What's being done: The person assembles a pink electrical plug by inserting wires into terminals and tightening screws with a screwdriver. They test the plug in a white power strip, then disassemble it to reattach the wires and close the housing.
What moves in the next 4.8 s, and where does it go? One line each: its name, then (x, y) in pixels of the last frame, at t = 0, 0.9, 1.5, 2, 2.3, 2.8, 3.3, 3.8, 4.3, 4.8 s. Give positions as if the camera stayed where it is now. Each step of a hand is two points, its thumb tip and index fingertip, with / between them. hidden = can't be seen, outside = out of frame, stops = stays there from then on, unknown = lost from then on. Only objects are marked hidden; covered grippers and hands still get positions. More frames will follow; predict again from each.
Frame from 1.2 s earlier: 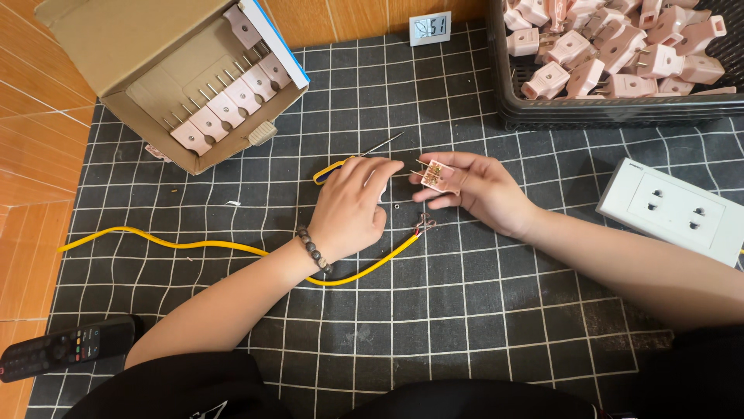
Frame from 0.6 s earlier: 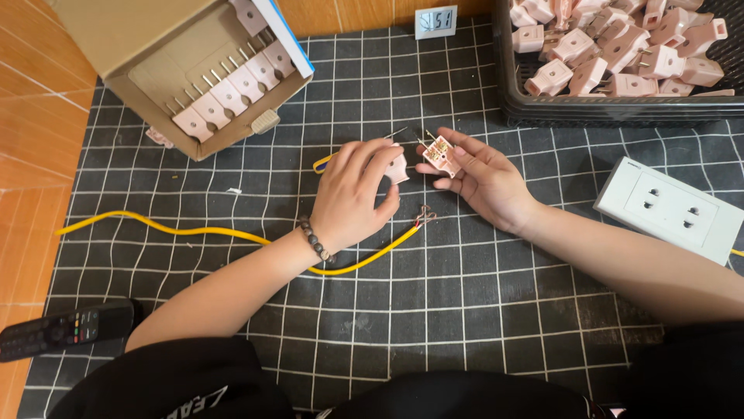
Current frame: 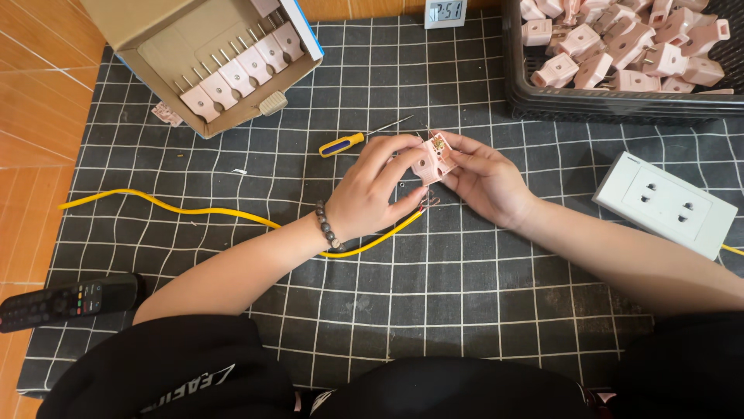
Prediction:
pink plug body with metal prongs: (441, 151) (434, 157) (435, 164) (436, 168) (436, 167) (436, 163) (455, 130) (457, 129) (423, 175) (429, 164)
pink plug cover: (424, 165) (428, 160) (425, 166) (426, 169) (427, 168) (429, 166) (454, 136) (456, 135) (426, 180) (431, 168)
left hand: (423, 185)/(429, 152) (428, 182)/(435, 154) (420, 186)/(432, 159) (425, 190)/(431, 164) (426, 189)/(431, 163) (428, 190)/(431, 163) (411, 182)/(407, 170) (393, 181)/(399, 175) (412, 173)/(406, 153) (412, 170)/(410, 149)
right hand: (453, 153)/(431, 133) (435, 174)/(420, 143) (441, 162)/(420, 144) (440, 167)/(421, 146) (440, 168)/(422, 146) (431, 176)/(419, 155) (453, 139)/(449, 132) (452, 142)/(448, 134) (424, 193)/(418, 163) (429, 180)/(422, 161)

